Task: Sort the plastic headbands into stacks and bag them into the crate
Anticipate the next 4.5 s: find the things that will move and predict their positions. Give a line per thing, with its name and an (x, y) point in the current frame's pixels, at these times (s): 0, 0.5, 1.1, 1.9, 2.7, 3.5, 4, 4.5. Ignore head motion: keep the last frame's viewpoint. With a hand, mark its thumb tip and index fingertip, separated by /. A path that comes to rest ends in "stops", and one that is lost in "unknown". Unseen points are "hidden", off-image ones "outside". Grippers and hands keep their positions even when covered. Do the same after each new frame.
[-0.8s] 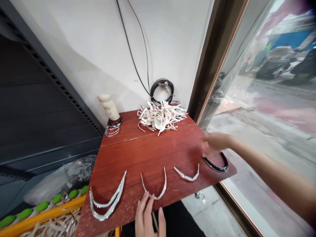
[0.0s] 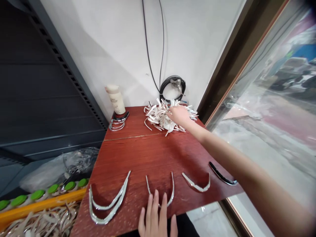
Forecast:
white headband: (169, 114) (165, 118) (156, 194) (161, 213) stops
white headband: hidden hidden hidden (172, 115) (157, 165) (153, 183) stops
left hand: (167, 211)/(164, 194) (171, 217)/(165, 197) (165, 218)/(157, 200) (165, 213)/(167, 199) (163, 217)/(169, 207) stops
right hand: (168, 113)/(169, 114) (167, 116)/(164, 116) (164, 196)/(163, 194) (169, 113)/(171, 114) (155, 163)/(156, 163) (169, 121)/(170, 122) (172, 114)/(174, 115) (169, 117)/(168, 115)

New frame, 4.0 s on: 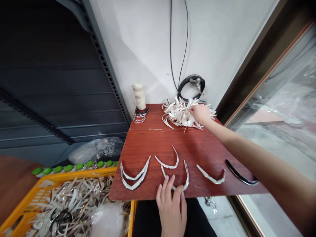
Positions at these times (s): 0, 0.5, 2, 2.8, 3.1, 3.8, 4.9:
white headband: (170, 167) (170, 167) (170, 167) (176, 179) stops
white headband: hidden (188, 116) (165, 154) (176, 177) (176, 179) stops
white headband: hidden hidden (175, 131) (175, 131) (175, 142) (174, 160) (174, 160)
left hand: (178, 193)/(184, 187) (178, 194)/(184, 187) (179, 193)/(184, 187) (184, 188)/(184, 173) (180, 191)/(185, 178) stops
right hand: (190, 110)/(191, 111) (187, 112)/(186, 110) (172, 155)/(171, 157) (180, 132)/(182, 131) (179, 132)/(177, 132) (183, 124)/(184, 122) (208, 121)/(209, 114)

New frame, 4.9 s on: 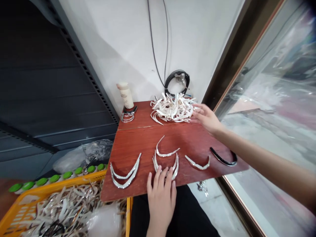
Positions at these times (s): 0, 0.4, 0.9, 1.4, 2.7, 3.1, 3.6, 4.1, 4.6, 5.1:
small white headband: (194, 112) (197, 156) (198, 161) (198, 161) (198, 161) (198, 161) (197, 153) (199, 159) (198, 162) (198, 162)
left hand: (171, 181)/(173, 169) (197, 182)/(198, 170) (208, 174)/(206, 160) (208, 175)/(206, 161) (207, 175)/(206, 161) (204, 173)/(204, 160) (206, 170)/(207, 163) (204, 170)/(207, 166) (210, 174)/(206, 166) (211, 174)/(205, 162)
right hand: (191, 114)/(192, 108) (207, 151)/(202, 149) (184, 125)/(182, 126) (176, 115)/(174, 111) (175, 115)/(174, 116) (173, 113)/(174, 115) (193, 148)/(192, 146) (195, 149)/(193, 153) (176, 124)/(176, 125) (180, 126)/(179, 126)

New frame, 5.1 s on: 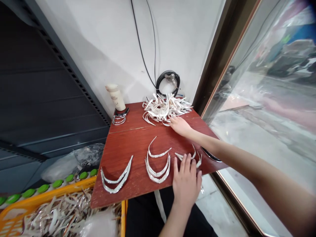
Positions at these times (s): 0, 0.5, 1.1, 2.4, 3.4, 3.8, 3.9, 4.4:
white headband: (156, 156) (156, 156) (156, 156) (155, 156) (158, 166) stops
small white headband: (167, 124) (168, 122) (179, 142) hidden (188, 161) stops
white headband: hidden hidden hidden hidden (146, 118) (142, 113) (137, 116) (152, 145)
left hand: (201, 172)/(196, 160) (200, 170)/(195, 160) (199, 170)/(195, 159) (164, 180)/(163, 170) (161, 181)/(160, 170) stops
right hand: (172, 125)/(171, 126) (169, 124)/(168, 126) (189, 138)/(188, 139) (156, 155)/(155, 153) (147, 124)/(149, 123) (140, 121)/(142, 121) (139, 122)/(140, 122) (155, 145)/(153, 142)

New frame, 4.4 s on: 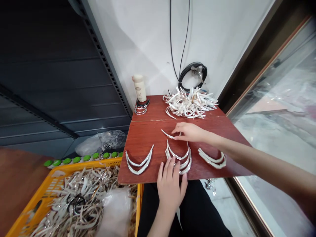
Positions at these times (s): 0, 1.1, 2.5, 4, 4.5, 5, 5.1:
white headband: (179, 158) (177, 165) (180, 166) stops
white headband: (172, 137) (176, 151) (180, 165) stops
white headband: (168, 113) (168, 113) hidden (175, 143) (176, 148) (176, 152) (176, 152)
left hand: (183, 174)/(181, 163) (181, 174)/(180, 167) (187, 171)/(185, 160) (187, 169)/(180, 155) (184, 174)/(173, 157) (181, 176)/(180, 168) (180, 176)/(180, 169)
right hand: (176, 137)/(174, 134) (181, 164)/(181, 162) unknown

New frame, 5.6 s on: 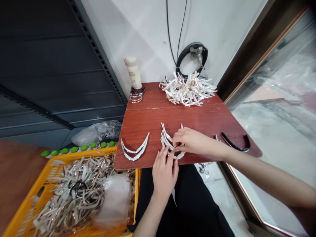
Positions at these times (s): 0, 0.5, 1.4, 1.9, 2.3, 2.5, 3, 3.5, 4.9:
white headband: (172, 148) (173, 150) hidden hidden (177, 153) stops
white headband: (172, 147) (173, 149) hidden hidden (177, 153) stops
clear plastic bag: hidden hidden hidden hidden hidden (111, 206) (166, 215) (165, 201) (163, 185)
left hand: (174, 161)/(173, 150) (174, 161)/(172, 154) (177, 160)/(170, 145) (139, 192)/(139, 186) unknown
right hand: (176, 149)/(176, 150) (177, 153)/(178, 153) (183, 168)/(178, 152) (177, 167)/(172, 151) (186, 176)/(180, 166) (189, 194)/(183, 186) (170, 208)/(173, 217) (181, 204)/(178, 196) (178, 194)/(175, 196)

